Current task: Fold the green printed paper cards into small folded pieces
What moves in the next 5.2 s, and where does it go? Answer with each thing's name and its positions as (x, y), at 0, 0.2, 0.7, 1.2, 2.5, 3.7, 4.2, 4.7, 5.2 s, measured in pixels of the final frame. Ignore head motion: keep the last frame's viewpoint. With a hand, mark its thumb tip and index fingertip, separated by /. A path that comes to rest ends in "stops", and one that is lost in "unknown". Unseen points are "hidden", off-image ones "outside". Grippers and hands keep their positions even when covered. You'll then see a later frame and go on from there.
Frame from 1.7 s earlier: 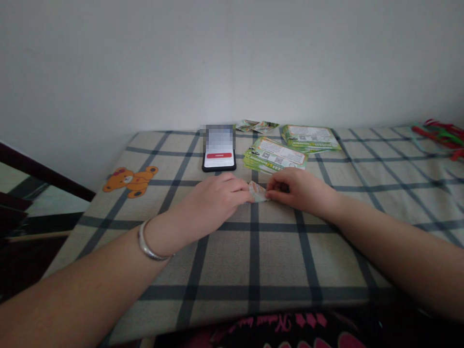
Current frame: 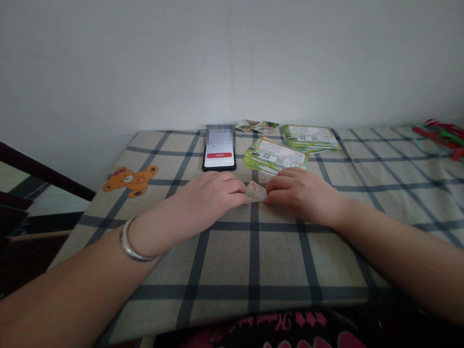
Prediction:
left hand: (237, 202)/(248, 203) (235, 202)/(246, 205) (230, 200)/(240, 207) (225, 199)/(235, 210) (247, 202)/(250, 182) (247, 198)/(253, 192) (250, 197)/(251, 192) (256, 194)/(251, 192) (252, 196)/(249, 196)
right hand: (273, 200)/(268, 204) (277, 199)/(271, 204) (285, 194)/(279, 204) (292, 194)/(284, 205) (271, 201)/(265, 192) (270, 191)/(270, 190) (269, 192)/(276, 190) (269, 194)/(267, 188) (268, 193)/(267, 189)

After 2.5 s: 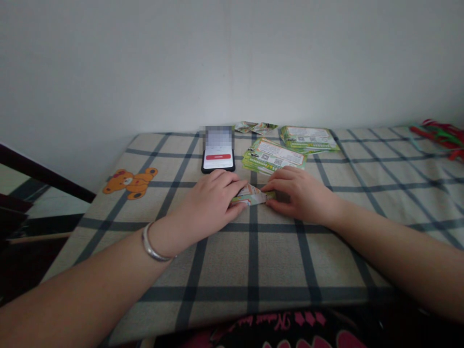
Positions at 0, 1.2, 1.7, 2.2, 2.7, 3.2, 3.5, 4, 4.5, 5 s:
left hand: (245, 204)/(248, 184) (245, 200)/(250, 194) (247, 199)/(249, 195) (253, 197)/(248, 195) (249, 199)/(246, 198) (250, 201)/(246, 204) (251, 202)/(244, 207) (247, 202)/(241, 211) (248, 202)/(242, 212) (252, 203)/(241, 209)
right hand: (268, 202)/(263, 194) (267, 193)/(267, 192) (266, 194)/(272, 192) (265, 196)/(264, 190) (264, 195)/(263, 191) (263, 196)/(264, 196) (263, 195)/(265, 198) (264, 194)/(266, 196) (263, 196)/(260, 196) (265, 192)/(268, 194)

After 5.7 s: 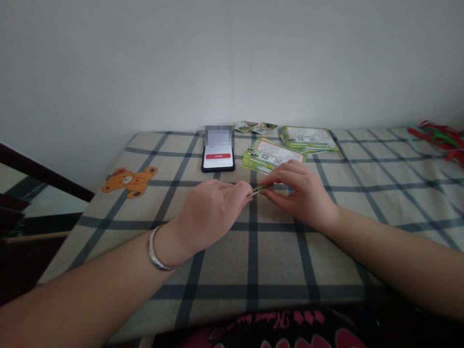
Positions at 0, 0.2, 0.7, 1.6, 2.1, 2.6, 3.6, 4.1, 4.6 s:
green and white folded paper triangle: (255, 191) (253, 192) (259, 195) (251, 192) (250, 179) (248, 176) (249, 188) stops
left hand: (250, 197)/(244, 197) (250, 196)/(250, 193) (254, 198)/(248, 202) (250, 195)/(246, 197) (244, 188)/(241, 188) (243, 185)/(239, 186) (243, 192)/(251, 181) (245, 188)/(251, 183) (248, 188)/(250, 186)
right hand: (264, 190)/(263, 187) (265, 190)/(264, 193) (264, 197)/(263, 198) (272, 194)/(273, 196) (276, 181)/(278, 182) (274, 179)/(277, 179) (263, 197)/(254, 188) (261, 202)/(257, 194) (266, 194)/(260, 194)

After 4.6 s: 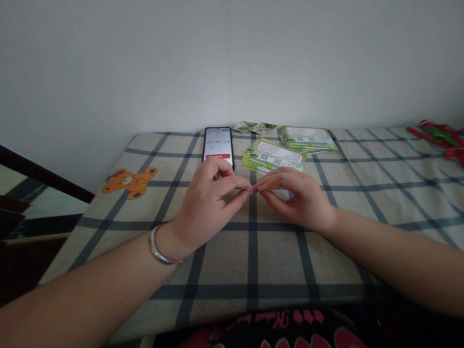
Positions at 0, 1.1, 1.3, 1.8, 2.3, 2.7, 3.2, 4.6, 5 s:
left hand: (246, 189)/(249, 187) (252, 193)/(246, 191) (252, 193)/(247, 191) (246, 195)/(246, 194) (246, 198)/(246, 198) (251, 199)/(247, 203) (253, 200)/(246, 204) (248, 194)/(246, 192) (249, 196)/(249, 196)

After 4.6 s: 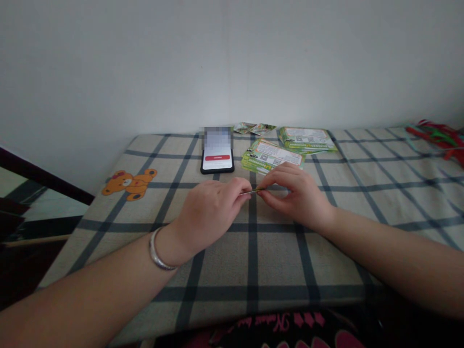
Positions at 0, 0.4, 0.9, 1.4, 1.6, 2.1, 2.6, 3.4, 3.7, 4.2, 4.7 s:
left hand: (247, 196)/(245, 193) (248, 198)/(248, 198) (246, 194)/(247, 199) (248, 197)/(246, 201) (249, 196)/(246, 202) (248, 198)/(247, 203) (251, 199)/(252, 200) (250, 197)/(251, 202) (246, 194)/(249, 198) (246, 191)/(250, 194) (244, 190)/(245, 188)
right hand: (262, 192)/(259, 191) (263, 197)/(261, 198) (265, 196)/(262, 198) (261, 189)/(261, 198) (259, 194)/(260, 199) (258, 199)/(261, 201) (263, 200)/(263, 201) (266, 201)/(263, 200) (268, 197)/(263, 197) (260, 193)/(259, 195) (268, 183)/(269, 187)

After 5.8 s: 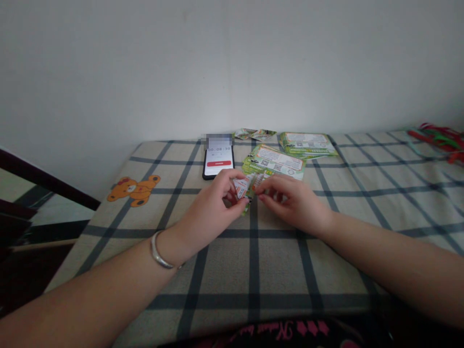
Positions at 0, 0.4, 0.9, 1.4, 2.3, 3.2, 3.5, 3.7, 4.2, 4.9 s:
green and white folded paper triangle: (245, 187) (245, 192) (247, 192) (243, 198) (245, 199) (239, 205) (240, 210) (241, 206) (241, 207) (239, 203)
left hand: (244, 201)/(244, 179) (240, 195)/(245, 184) (243, 194)/(246, 187) (248, 201)/(249, 197) (247, 201)/(251, 203) (250, 205)/(252, 207) (250, 206)/(254, 210) (250, 204)/(254, 206) (251, 205)/(251, 210) (249, 203)/(252, 206)
right hand: (263, 198)/(257, 196) (258, 205)/(252, 196) (260, 204)/(257, 198) (262, 199)/(262, 199) (261, 199)/(259, 202) (261, 207)/(260, 208) (260, 209)/(261, 210) (260, 208)/(262, 209) (260, 210)/(261, 211) (265, 208)/(261, 207)

